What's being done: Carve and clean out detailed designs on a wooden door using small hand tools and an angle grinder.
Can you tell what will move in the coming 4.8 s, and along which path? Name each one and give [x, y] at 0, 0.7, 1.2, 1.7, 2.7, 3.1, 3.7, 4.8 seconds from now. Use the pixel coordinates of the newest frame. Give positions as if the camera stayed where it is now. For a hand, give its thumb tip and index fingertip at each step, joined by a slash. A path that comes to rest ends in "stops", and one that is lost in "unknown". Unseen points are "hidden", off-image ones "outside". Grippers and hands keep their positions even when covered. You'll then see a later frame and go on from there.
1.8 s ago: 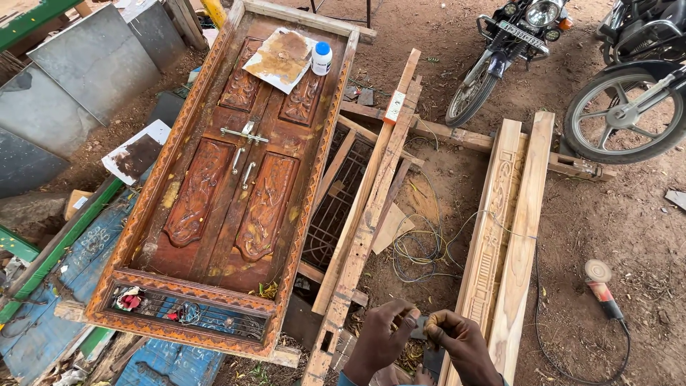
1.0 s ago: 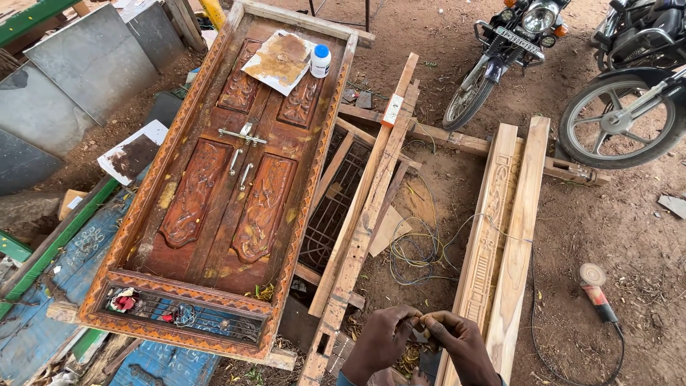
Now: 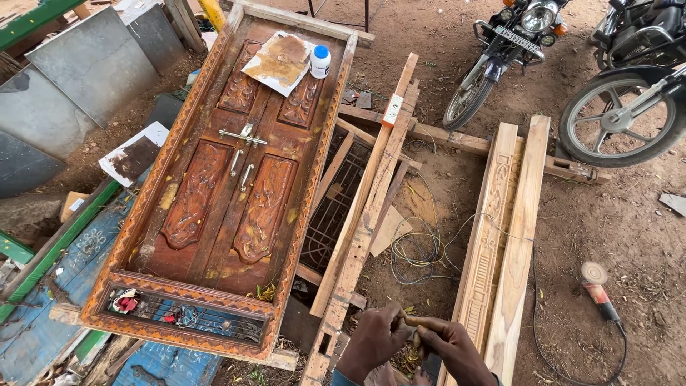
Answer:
left hand: [407, 326]/[398, 326] [402, 309]/[399, 321] [411, 323]/[415, 326] [408, 324]/[415, 323] [409, 320]/[413, 321] [412, 326]/[413, 331] [399, 344]/[398, 345] [441, 330]/[443, 324]
right hand: [423, 329]/[409, 320] [420, 325]/[415, 328] [420, 334]/[413, 329] [420, 336]/[415, 331] [422, 334]/[419, 325] [419, 342]/[413, 329] [421, 359]/[415, 354] [491, 325]/[462, 314]

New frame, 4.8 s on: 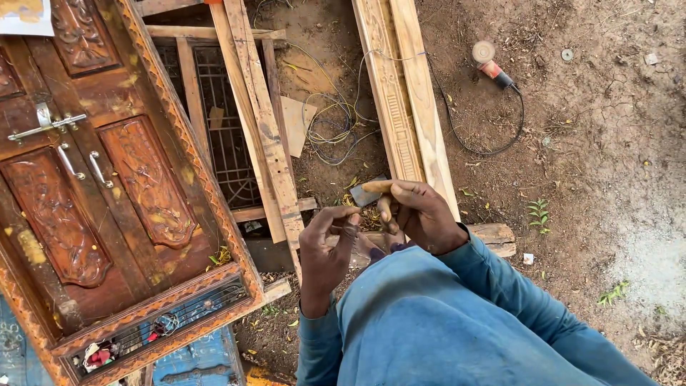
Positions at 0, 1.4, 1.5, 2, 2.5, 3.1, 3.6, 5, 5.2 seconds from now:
left hand: [356, 219]/[356, 212] [363, 217]/[357, 215] [363, 218]/[357, 215] [356, 219]/[351, 215] [358, 221]/[357, 218] [362, 225]/[357, 225] [359, 222]/[353, 215] [337, 239]/[343, 250] [377, 243]/[367, 256]
right hand: [398, 185]/[369, 189] [382, 237]/[355, 190] [384, 234]/[355, 191] [400, 221]/[354, 191] [382, 232]/[354, 189] [397, 226]/[357, 197] [393, 224]/[360, 198] [422, 157]/[352, 179] [419, 148]/[359, 168]

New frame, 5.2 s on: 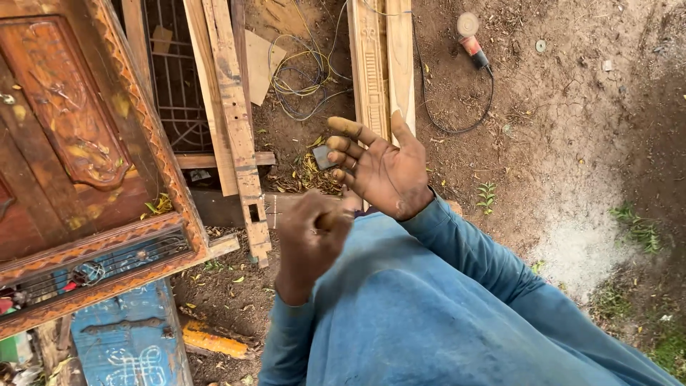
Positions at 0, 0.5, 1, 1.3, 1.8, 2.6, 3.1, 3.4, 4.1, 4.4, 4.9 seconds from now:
left hand: [342, 207]/[330, 220] [390, 212]/[381, 200] [382, 237]/[376, 233] [383, 215]/[369, 210] [386, 215]/[378, 206] [388, 218]/[381, 202] [388, 214]/[384, 205] [387, 217]/[380, 212] [410, 210]/[405, 193] [410, 194]/[408, 184] [407, 193]/[405, 184]
right hand: [400, 109]/[331, 122] [402, 113]/[348, 126] [402, 114]/[352, 126] [400, 116]/[352, 128] [407, 120]/[364, 126] [406, 114]/[363, 125] [396, 117]/[356, 130] [395, 121]/[357, 134] [410, 124]/[372, 134] [405, 120]/[371, 133] [427, 103]/[376, 119]

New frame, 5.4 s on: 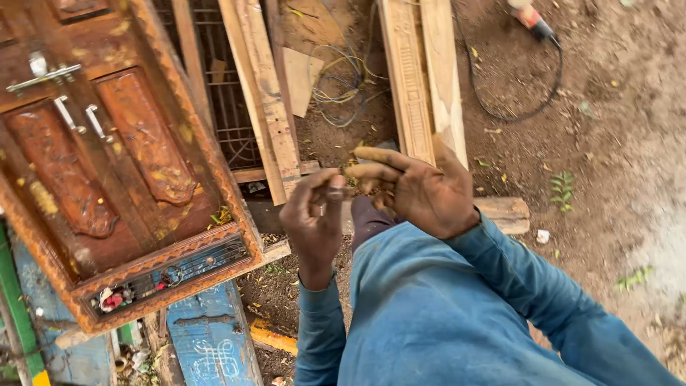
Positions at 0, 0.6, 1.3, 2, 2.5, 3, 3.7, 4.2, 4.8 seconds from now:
left hand: [337, 181]/[333, 172] [351, 192]/[344, 181] [359, 202]/[355, 189] [361, 214]/[356, 201] [356, 199]/[353, 194] [339, 208]/[339, 216] [379, 205]/[379, 202] [374, 201]/[381, 199] [369, 193]/[383, 197]
right hand: [444, 133]/[359, 151] [441, 166]/[364, 160] [370, 197]/[364, 170] [366, 215]/[371, 192] [371, 200]/[378, 181] [394, 181]/[402, 173] [393, 191]/[400, 184] [391, 189]/[400, 184] [394, 183]/[403, 179]

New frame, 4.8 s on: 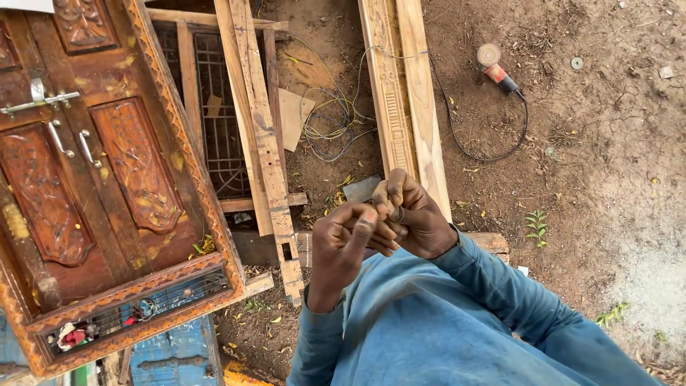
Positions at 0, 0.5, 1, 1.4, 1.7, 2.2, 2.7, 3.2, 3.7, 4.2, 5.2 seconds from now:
left hand: [369, 213]/[381, 218] [355, 202]/[356, 187] [361, 201]/[362, 193] [354, 200]/[361, 201] [355, 198]/[363, 199] [354, 197]/[362, 198] [354, 199]/[362, 199] [352, 202]/[359, 203] [338, 206]/[342, 202] [338, 230]/[342, 232] [386, 239]/[389, 244]
right hand: [392, 204]/[401, 201] [383, 190]/[390, 184] [388, 194]/[394, 188] [385, 197]/[393, 191] [386, 195]/[392, 189] [384, 196]/[388, 190] [384, 194]/[389, 188] [380, 200]/[382, 193] [373, 204]/[381, 199] [368, 232]/[373, 224] [413, 242]/[409, 234]

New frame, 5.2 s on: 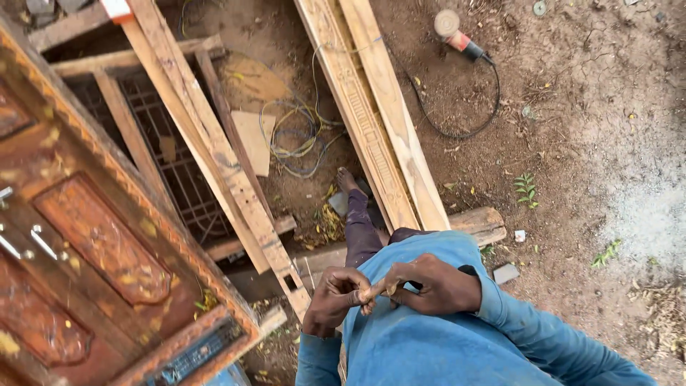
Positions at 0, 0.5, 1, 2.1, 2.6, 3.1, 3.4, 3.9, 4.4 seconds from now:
orange angle grinder with cord: [458, 40] [458, 40] [458, 40] [458, 40] [458, 40] [458, 40] [470, 32] [486, 21] outside
left hand: [363, 294]/[369, 294] [264, 158]/[274, 155] [287, 99]/[293, 99] outside [399, 150]/[406, 158] [432, 188]/[431, 194] outside outside/[417, 7] outside
right hand: [390, 295]/[383, 289] [290, 151]/[287, 145] [313, 96]/[315, 91] outside [434, 60]/[425, 59] [429, 31]/[430, 27] [386, 17]/[388, 4] [491, 32]/[497, 32] outside

